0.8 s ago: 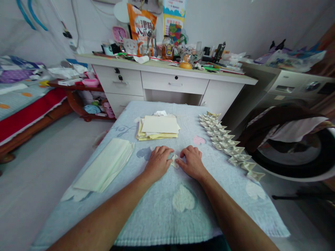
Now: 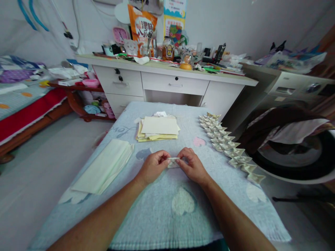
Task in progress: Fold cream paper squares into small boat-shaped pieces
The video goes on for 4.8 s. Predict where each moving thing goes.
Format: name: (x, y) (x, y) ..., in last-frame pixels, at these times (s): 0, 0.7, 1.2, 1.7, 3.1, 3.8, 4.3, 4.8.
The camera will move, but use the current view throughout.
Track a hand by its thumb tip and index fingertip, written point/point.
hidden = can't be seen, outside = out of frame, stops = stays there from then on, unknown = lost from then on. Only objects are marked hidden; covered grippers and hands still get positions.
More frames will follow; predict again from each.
left hand: (171, 161)/(170, 162) (174, 161)/(170, 162) (172, 160)/(171, 161) (169, 164)/(172, 163) (172, 165)/(171, 169) (171, 163)/(169, 166) (170, 163)/(168, 165) (170, 163)/(170, 163)
right hand: (176, 160)/(178, 162) (172, 164)/(175, 165) (172, 165)/(174, 166) (182, 164)/(177, 162) (178, 165)/(178, 167) (178, 162)/(179, 165) stops

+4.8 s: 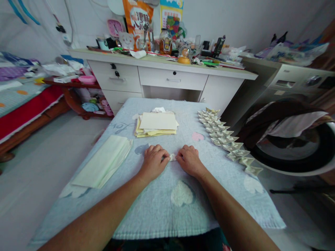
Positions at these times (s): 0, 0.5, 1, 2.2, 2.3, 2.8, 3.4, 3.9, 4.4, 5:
left hand: (169, 158)/(168, 158) (169, 158)/(166, 156) (169, 158)/(166, 158) (172, 158)/(170, 160) (171, 157)/(168, 162) (170, 157)/(166, 163) (172, 159)/(167, 163) (172, 161)/(165, 165) (170, 157)/(163, 164) (172, 157)/(169, 161)

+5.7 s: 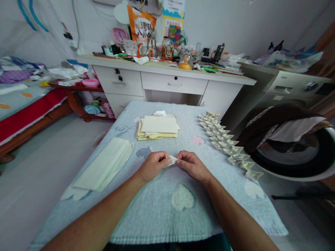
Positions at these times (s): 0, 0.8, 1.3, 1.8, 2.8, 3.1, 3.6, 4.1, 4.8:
left hand: (172, 160)/(169, 165) (172, 160)/(169, 165) (171, 159)/(167, 164) (172, 159)/(169, 163) (172, 161)/(164, 164) (172, 162)/(163, 165) (171, 162)/(165, 165) (170, 160)/(165, 163) (172, 160)/(172, 154)

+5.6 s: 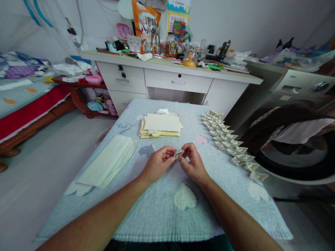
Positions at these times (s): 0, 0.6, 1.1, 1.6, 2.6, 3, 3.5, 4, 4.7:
small folded cream paper piece: (178, 154) (174, 153) (174, 156) (175, 158) (175, 159) (177, 162) (175, 158) (176, 164) (175, 165)
left hand: (176, 158)/(177, 152) (175, 156)/(174, 148) (177, 161)/(174, 155) (178, 163)/(174, 158) (178, 163)/(174, 162) (177, 160)/(175, 159) (173, 159)/(175, 156) (174, 164)/(177, 163) (173, 165)/(175, 165)
right hand: (180, 158)/(182, 152) (180, 162)/(173, 156) (177, 157)/(179, 159) (176, 158)/(178, 160) (177, 157)/(179, 161) (177, 158)/(178, 159) (180, 162)/(178, 158) (179, 166)/(177, 162) (176, 166)/(173, 164)

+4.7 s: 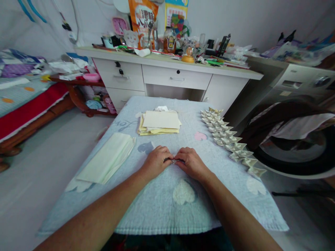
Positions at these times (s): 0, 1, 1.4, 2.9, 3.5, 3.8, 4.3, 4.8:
right hand: (175, 163)/(172, 161) (175, 162)/(174, 163) (175, 158)/(174, 160) (176, 156)/(177, 153) (174, 159)/(174, 157) (176, 155)/(175, 156) stops

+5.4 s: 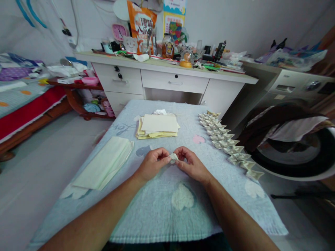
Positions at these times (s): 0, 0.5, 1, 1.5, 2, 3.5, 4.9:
small folded cream paper piece: (173, 158) (173, 159) (173, 160) (174, 162) (173, 157) (174, 165) (173, 167)
left hand: (172, 158)/(169, 160) (173, 159)/(171, 161) (172, 160)/(171, 163) (172, 156)/(172, 162) (172, 157)/(169, 156) (170, 165)/(171, 167) (171, 168)/(172, 169)
right hand: (174, 162)/(174, 157) (174, 160)/(176, 165) (171, 162)/(174, 166) (173, 161)/(176, 167) (171, 165)/(173, 165) (176, 165)/(173, 164) (176, 166)/(174, 167)

